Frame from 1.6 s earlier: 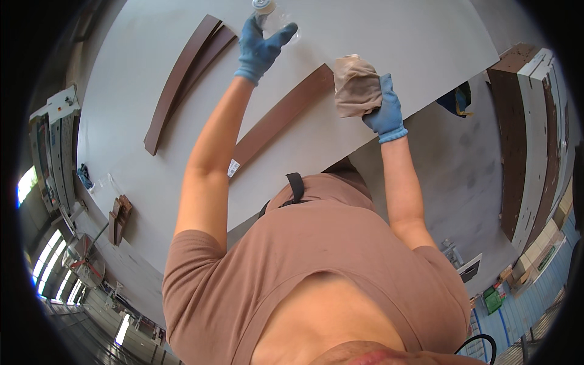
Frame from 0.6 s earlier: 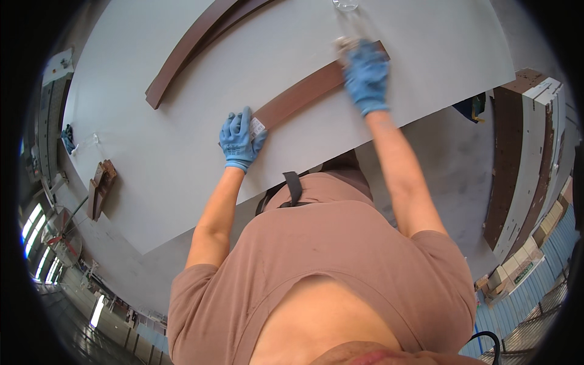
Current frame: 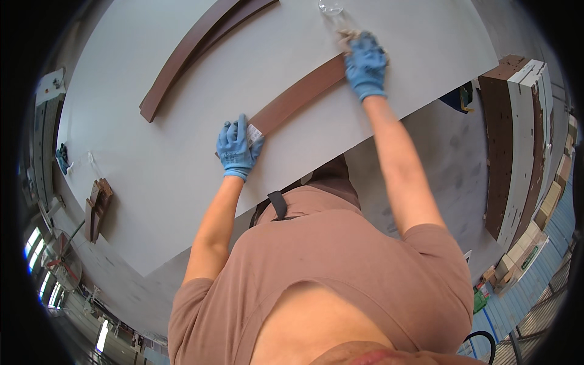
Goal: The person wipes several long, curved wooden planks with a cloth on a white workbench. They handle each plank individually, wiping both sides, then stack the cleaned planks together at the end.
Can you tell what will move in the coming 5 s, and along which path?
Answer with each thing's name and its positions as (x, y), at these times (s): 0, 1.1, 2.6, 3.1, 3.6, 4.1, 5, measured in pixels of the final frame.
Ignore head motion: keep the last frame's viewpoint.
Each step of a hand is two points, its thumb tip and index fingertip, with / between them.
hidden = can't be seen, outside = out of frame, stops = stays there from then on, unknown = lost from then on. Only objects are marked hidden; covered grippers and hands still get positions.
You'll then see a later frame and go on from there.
beige wiping cloth: (351, 41) (351, 38) (276, 83) (271, 129) (311, 56) (250, 210) (254, 160)
curved brown wooden plank: (299, 95) (299, 91) (290, 94) (295, 131) (290, 140) (287, 141) (250, 99)
left hand: (260, 137)/(242, 116) (259, 134)/(240, 115) (262, 133)/(246, 115) (257, 164)/(282, 167) (261, 168)/(283, 173) (257, 163)/(286, 169) (217, 158)/(204, 134)
right hand: (337, 56)/(341, 41) (339, 51)/(348, 38) (291, 98)/(285, 85) (275, 143)/(265, 128) (310, 72)/(307, 53) (267, 231)/(250, 230) (273, 149)/(267, 143)

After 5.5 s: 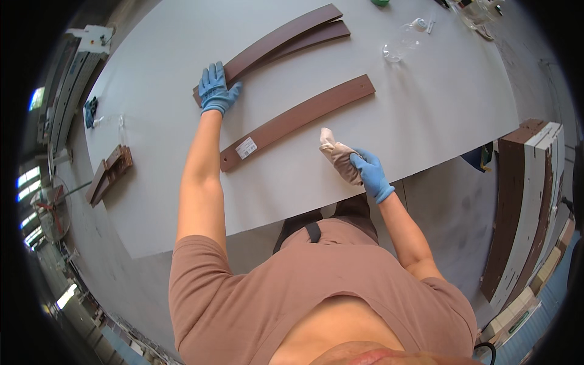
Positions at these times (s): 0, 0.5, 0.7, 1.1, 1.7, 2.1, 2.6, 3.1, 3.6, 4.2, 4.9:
beige wiping cloth: (340, 157) (395, 160) (432, 138) (373, 141) (371, 153) (403, 129) (428, 106) (331, 174) (392, 119) (418, 137) (339, 154)
curved brown wooden plank: (265, 46) (304, 104) (348, 158) (363, 167) (374, 164) (370, 167) (373, 162) (370, 162) (362, 166) (394, 141) (337, 183)
left hand: (237, 86)/(219, 63) (242, 146)/(230, 113) (294, 188)/(289, 154) (324, 197)/(318, 170) (326, 198)/(326, 164) (327, 202)/(327, 169) (325, 201)/(325, 170) (323, 178)/(332, 185) (319, 182)/(335, 195) (340, 199)/(344, 188) (279, 135)/(343, 160)
right hand: (351, 154)/(344, 151) (412, 161)/(405, 151) (422, 162)/(427, 148) (377, 156)/(376, 138) (394, 160)/(396, 143) (399, 148)/(406, 135) (433, 117)/(436, 108) (351, 181)/(342, 163) (398, 125)/(400, 113) (437, 127)/(427, 118) (353, 171)/(353, 160)

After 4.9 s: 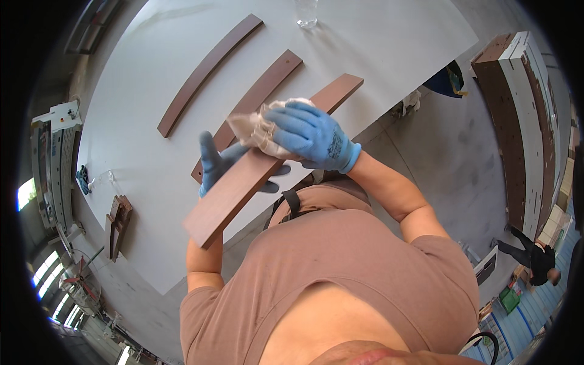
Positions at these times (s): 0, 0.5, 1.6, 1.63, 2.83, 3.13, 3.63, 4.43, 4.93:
beige wiping cloth: (263, 128) (320, 102) (279, 129) (274, 145) (353, 84) (350, 91) (381, 77) (327, 97) (312, 106)
curved brown wooden plank: (269, 153) (292, 153) (291, 142) (292, 141) (235, 113) stops
curved brown wooden plank: (203, 70) (203, 70) (203, 70) (203, 70) (203, 70) (206, 68) (256, 85) (307, 136) (307, 138)
left hand: (200, 133)/(277, 132) (269, 177)/(290, 169) (271, 182)/(270, 152) (271, 183)/(270, 154) (222, 137)/(207, 118) (200, 96)/(180, 82) (240, 137)/(218, 113) (301, 166)/(284, 144) (303, 167)/(286, 145)
right hand: (288, 138)/(273, 127) (328, 116)/(320, 99) (310, 122)/(303, 111) (299, 141)/(291, 128) (364, 83)/(359, 79) (361, 88)/(356, 84) (390, 81)/(386, 73) (326, 103)/(325, 91) (311, 124)/(307, 111)

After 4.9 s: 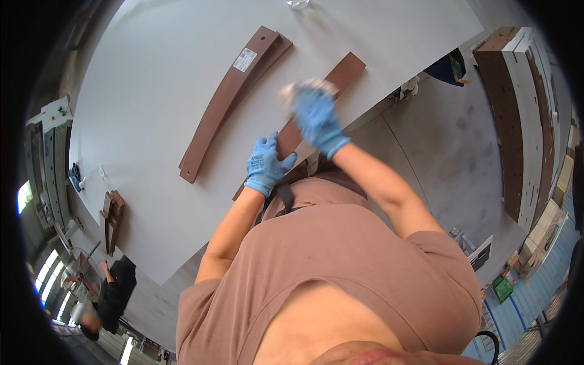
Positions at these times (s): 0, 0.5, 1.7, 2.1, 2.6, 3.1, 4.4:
beige wiping cloth: (303, 92) (336, 43) (266, 140) (319, 43) (357, 50) (242, 85) (347, 59)
curved brown wooden plank: (297, 126) (299, 130) (272, 151) (279, 147) (270, 137) (274, 83) (271, 160)
left hand: (293, 156)/(276, 133) (285, 168)/(268, 137) (246, 162)/(279, 166) (251, 173)/(277, 172) (253, 190)/(269, 177) (226, 135)/(194, 103) (250, 183)/(280, 185)
right hand: (302, 111)/(298, 97) (338, 56)/(340, 45) (294, 136)/(283, 120) (326, 51)/(324, 43) (372, 42)/(354, 36) (272, 84)/(264, 71) (340, 91)/(349, 72)

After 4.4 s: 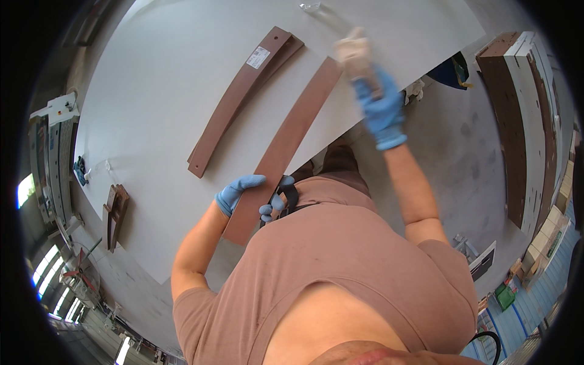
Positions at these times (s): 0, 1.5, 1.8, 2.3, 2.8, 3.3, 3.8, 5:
beige wiping cloth: (356, 57) (313, 70) (328, 69) (333, 62) (333, 63) (343, 60) (268, 134) (271, 113)
curved brown wooden plank: (287, 141) (285, 155) (287, 154) (291, 154) (292, 155) (290, 153) (292, 122) (240, 93)
left hand: (261, 174)/(289, 179) (262, 175)/(291, 187) (262, 176)/(293, 189) (267, 180)/(296, 191) (268, 181)/(298, 192) (270, 180)/(297, 190) (268, 176)/(253, 144) (220, 138)/(204, 114)
right hand: (349, 88)/(358, 71) (313, 95)/(318, 74) (325, 88)/(331, 67) (335, 89)/(340, 60) (335, 89)/(339, 60) (345, 73)/(349, 59) (298, 139)/(284, 120) (291, 133)/(280, 123)

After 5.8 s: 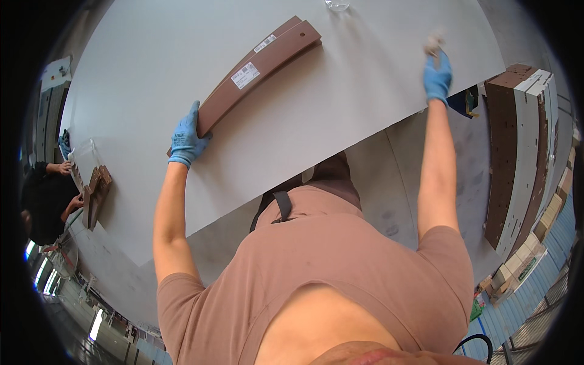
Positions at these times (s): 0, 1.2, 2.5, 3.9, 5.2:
beige wiping cloth: (434, 47) (208, 221) (188, 205) (175, 173) (166, 243)
curved brown wooden plank: (243, 91) (234, 79) (204, 105) stops
curved brown wooden plank: (231, 77) (224, 64) (200, 104) stops
curved brown wooden plank: (239, 83) (227, 71) (196, 102) stops
curved brown wooden plank: hidden hidden hidden (117, 216) (186, 207)
left hand: (206, 133)/(196, 101) (201, 106)/(195, 77) (178, 229)/(170, 225) (125, 209)/(117, 192) (177, 242)/(170, 236)
right hand: (429, 57)/(433, 52) (214, 222)/(209, 214) (184, 190)/(180, 197) (175, 161)/(175, 163) (175, 245)/(166, 240)

